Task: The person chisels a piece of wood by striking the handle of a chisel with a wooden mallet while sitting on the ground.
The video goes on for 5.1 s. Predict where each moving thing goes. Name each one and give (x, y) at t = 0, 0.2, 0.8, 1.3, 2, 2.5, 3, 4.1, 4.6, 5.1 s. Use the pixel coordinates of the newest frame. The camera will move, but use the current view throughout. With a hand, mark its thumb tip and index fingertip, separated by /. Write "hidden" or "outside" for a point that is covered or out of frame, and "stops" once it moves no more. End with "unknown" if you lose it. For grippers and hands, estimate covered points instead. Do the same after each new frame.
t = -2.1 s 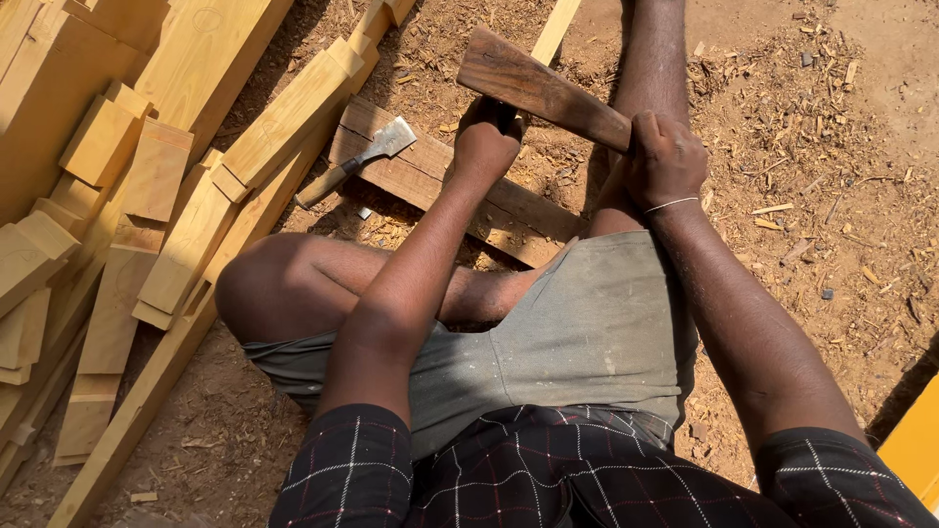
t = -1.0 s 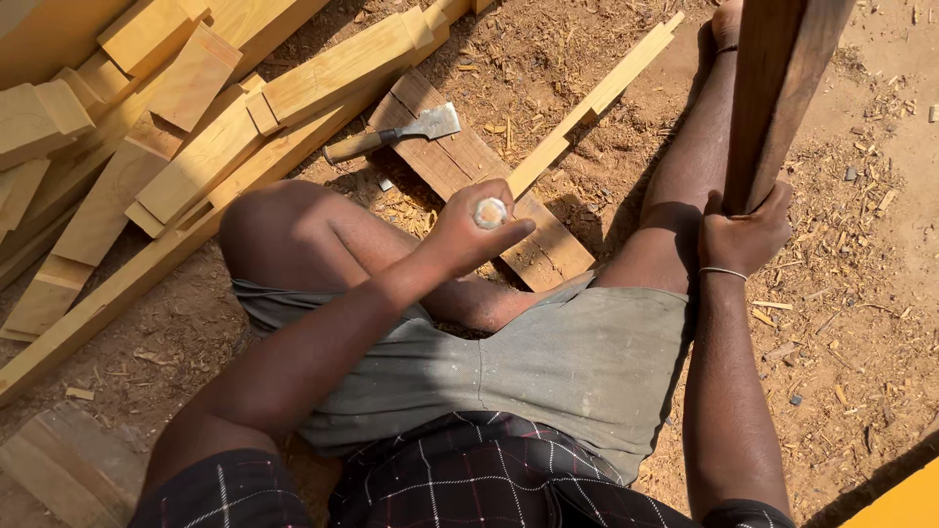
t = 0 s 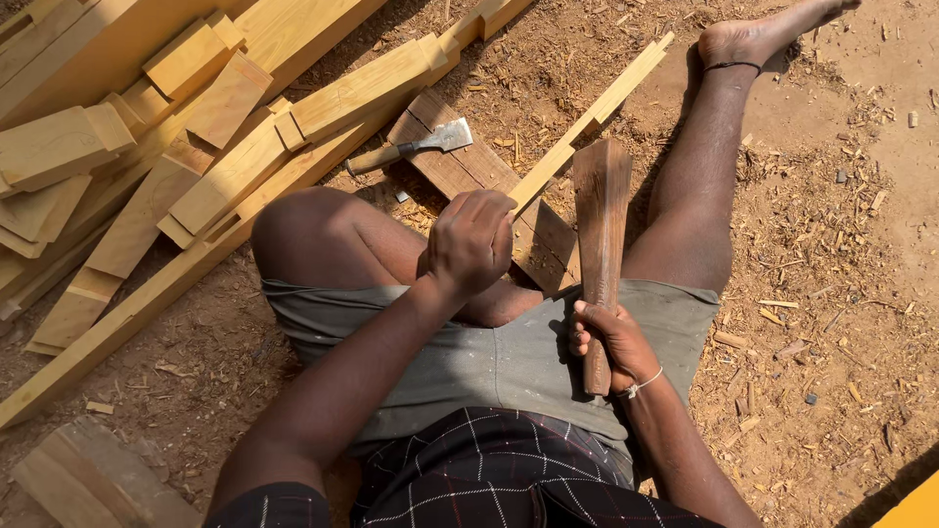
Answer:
dark wooden mallet: (600, 257) (604, 251) (607, 257) (603, 265) (694, 181) (540, 170) (563, 261) (547, 139) (560, 132) (550, 141)
narrow chisel with metal-ringed handle: (467, 249) (497, 219) (566, 149) (494, 199) (510, 201) (494, 218) (496, 188) (468, 163) (461, 184) (415, 295)
left hand: (508, 216)/(512, 202) (581, 113)/(584, 103) (590, 147)/(558, 145) (529, 188)/(506, 193) (539, 201)/(519, 213) (531, 211)/(504, 224) (508, 218)/(494, 193) (497, 148)/(481, 158) (499, 156)/(481, 180) (503, 176)/(466, 179)
right hand: (576, 306)/(586, 311) (584, 295)/(585, 300) (605, 293)/(589, 297) (601, 304)/(589, 307) (584, 300)/(609, 283) (527, 263)/(546, 234) (532, 303)/(538, 304) (519, 248)/(537, 239) (533, 230)/(548, 216) (537, 225)/(547, 209)

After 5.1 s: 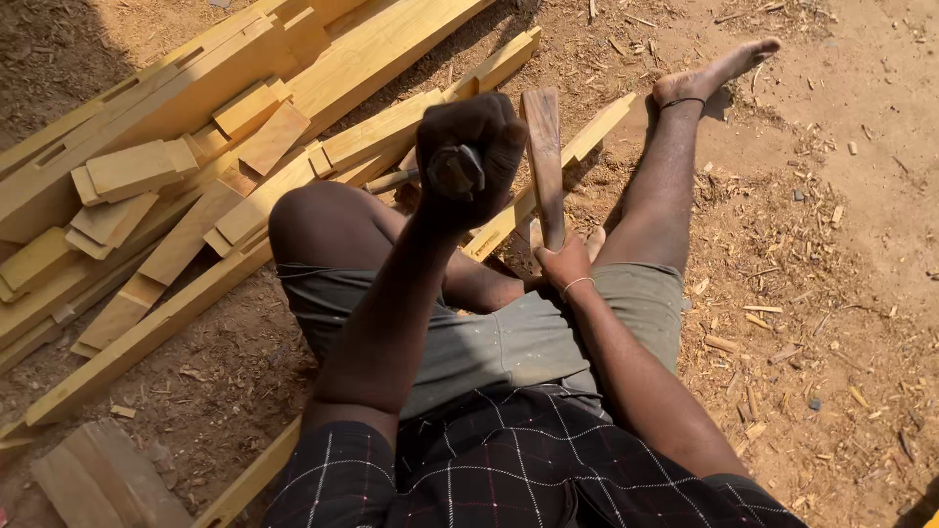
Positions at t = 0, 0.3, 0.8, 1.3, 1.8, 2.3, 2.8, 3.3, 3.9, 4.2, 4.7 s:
dark wooden mallet: (546, 169) (550, 147) (590, 168) (589, 184) (604, 197) (603, 193) (588, 200) (567, 205) (573, 214) (570, 216) (566, 210)
narrow chisel with metal-ringed handle: (455, 172) (445, 59) (421, 186) (396, 213) stops
wide-bladed chisel with wooden handle: (390, 180) (390, 180) (390, 180) (390, 180) (390, 180) (390, 180) (390, 180) (412, 142) (501, 170) (507, 169) (474, 130)
long notched yellow wooden rail: (502, 224) (502, 224) (502, 224) (531, 203) (512, 191) (520, 185) (495, 188) stops
left hand: (512, 129)/(483, 145) (457, 75)/(442, 73) (412, 203)/(411, 195) (515, 266)/(509, 219) (476, 223)/(478, 213) (489, 234)/(485, 202) (471, 194)/(454, 179) (399, 188)/(394, 177) (506, 231)/(491, 211) (502, 221)/(494, 202) (484, 183)/(489, 161)
right hand: (539, 240)/(547, 227) (532, 253)/(550, 233) (546, 236)/(555, 241) (553, 235)/(562, 240) (569, 238)/(575, 245) (567, 236)/(574, 244) (562, 241)/(565, 248) (549, 242)/(552, 248) stops

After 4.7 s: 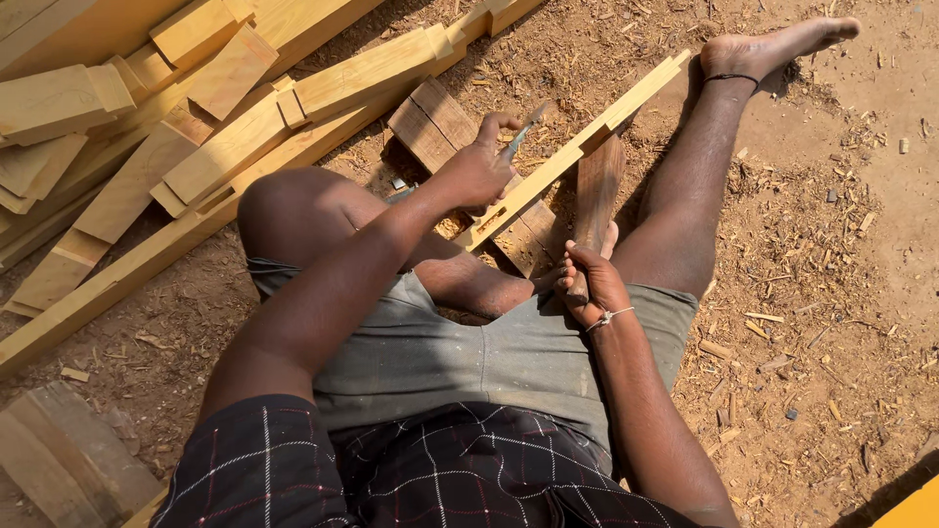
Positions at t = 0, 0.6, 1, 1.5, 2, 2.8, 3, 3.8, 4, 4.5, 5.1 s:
dark wooden mallet: (594, 205) (585, 204) (583, 199) (718, 154) (735, 136) (541, 119) (566, 129) (833, 379) (831, 361) (829, 359) (820, 278)
wide-bladed chisel with wooden handle: (514, 145) (502, 151) (489, 131) (486, 144) (481, 147) (490, 161) (498, 152) (531, 178) (530, 177) (535, 175) (542, 171)
left hand: (505, 168)/(512, 138) (518, 173)/(499, 139) (507, 132)/(497, 116) (504, 126)/(494, 112) (504, 130)/(496, 115) (518, 169)/(513, 151) (527, 175)/(508, 153) (545, 202)/(554, 161) (546, 200)/(555, 159) stops
right hand: (570, 244)/(571, 248) (561, 248)/(561, 251) (562, 245)/(562, 249) (587, 266)/(605, 256) (608, 256)/(641, 229) (630, 229)/(653, 188) (621, 259)/(647, 214) (725, 310)/(794, 315) (723, 308)/(791, 308) (723, 306)/(788, 308) (676, 286)/(731, 278)

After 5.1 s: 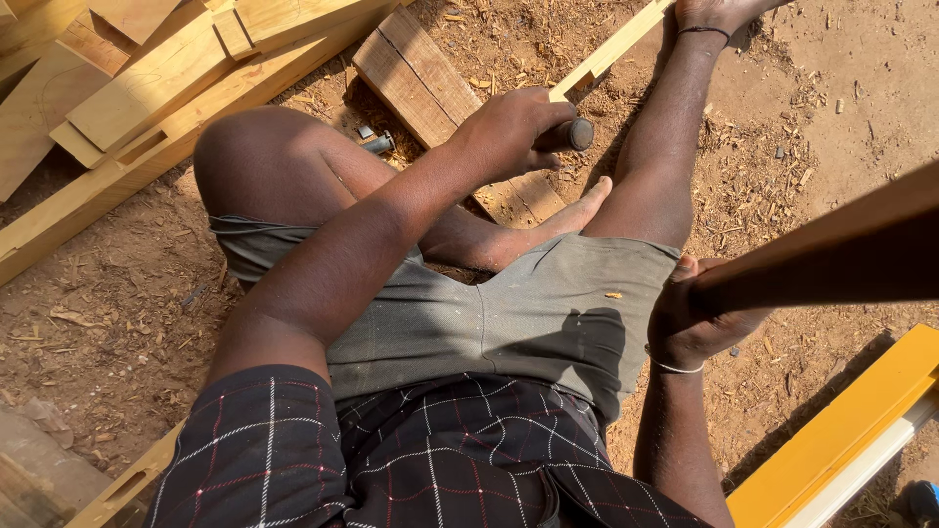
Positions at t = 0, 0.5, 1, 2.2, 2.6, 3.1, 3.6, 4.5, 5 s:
dark wooden mallet: (836, 261) (694, 149) (682, 122) (734, 97) (556, 106) (689, 137) (795, 286) (589, 179) (561, 196)
wide-bladed chisel with wooden handle: (560, 136) (519, 112) (474, 123) (447, 128) (463, 139) (499, 141) (502, 154) (494, 126) (490, 145)
left hand: (560, 169)/(570, 122) (519, 123)/(530, 77) (517, 100)/(495, 89) (463, 74)/(453, 91) (498, 112)/(491, 114) (528, 150)/(512, 142) (527, 163)/(516, 153) (530, 136)/(517, 124) (528, 156)/(506, 150)
right hand: (689, 263)/(747, 257) (616, 282)/(648, 273) (597, 264)/(628, 243) (610, 241)/(655, 213) (635, 229)/(660, 190) (618, 279)/(651, 257) (684, 268)/(733, 257) (555, 244)/(556, 240) (549, 237)/(547, 240)

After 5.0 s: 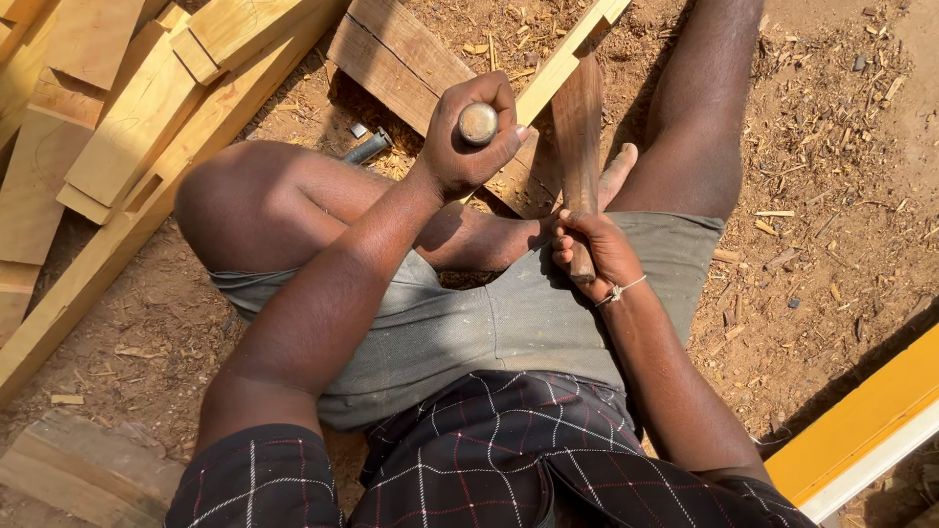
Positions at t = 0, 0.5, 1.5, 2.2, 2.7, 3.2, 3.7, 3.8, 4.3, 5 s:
dark wooden mallet: (578, 161) (579, 157) (592, 149) (918, 132) (542, 79) (584, 148) (814, 33) (616, 76) (684, 20) (589, 229)
wide-bladed chisel with wooden handle: (477, 129) (479, 128) (486, 132) (486, 137) (488, 129) (522, 137) (558, 146) (546, 140) (543, 144) (529, 176)
left hand: (522, 134)/(496, 132) (524, 135)/(499, 132) (526, 141)/(502, 137) (527, 144)/(504, 139) (527, 141)/(513, 129) (590, 122)/(595, 102) (591, 152)/(573, 144) (586, 147)/(570, 142) (571, 150)/(564, 141) (703, 360)/(725, 262)
right hand: (568, 211)/(566, 214) (565, 209)/(563, 210) (566, 216)/(569, 217) (708, 201)/(792, 156) (685, 202)/(718, 178) (648, 262)/(710, 228) (750, 226)/(829, 191) (727, 217)/(774, 173) (730, 220)/(783, 183) (588, 256)/(585, 256)

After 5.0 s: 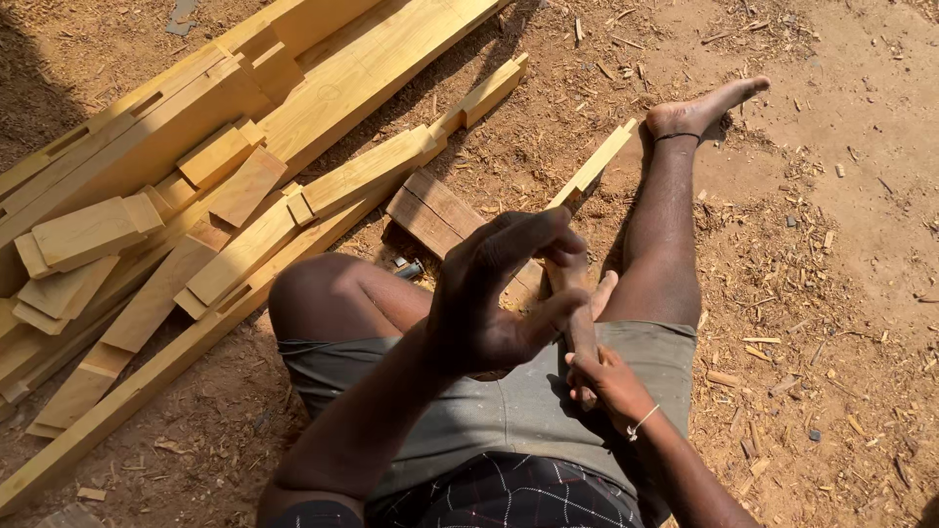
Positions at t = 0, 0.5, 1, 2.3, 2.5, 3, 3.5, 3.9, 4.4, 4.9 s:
dark wooden mallet: (578, 326) (577, 295) (552, 276) (571, 252) (596, 257) (766, 212) (591, 244) (591, 285) (566, 251) (577, 239)
wide-bladed chisel with wooden handle: (503, 251) (470, 249) (470, 249) (470, 249) (488, 247) (510, 244) (472, 231) (505, 229) (550, 281) (532, 268)
left hand: (587, 308)/(559, 226) outside outside outside/(566, 496) (531, 261)/(497, 211) (540, 250)/(520, 253) (506, 227)/(492, 241) (531, 217)/(512, 223) (579, 276)/(558, 266) (571, 250)/(558, 254)
right hand: (580, 347)/(579, 350) (572, 339)/(566, 341) (659, 210)/(646, 209) (724, 110)/(724, 98) (583, 301)/(598, 279) (638, 246)/(667, 229) (573, 302)/(580, 292) (578, 293)/(573, 301) (576, 278)/(562, 281) (577, 280)/(572, 277)

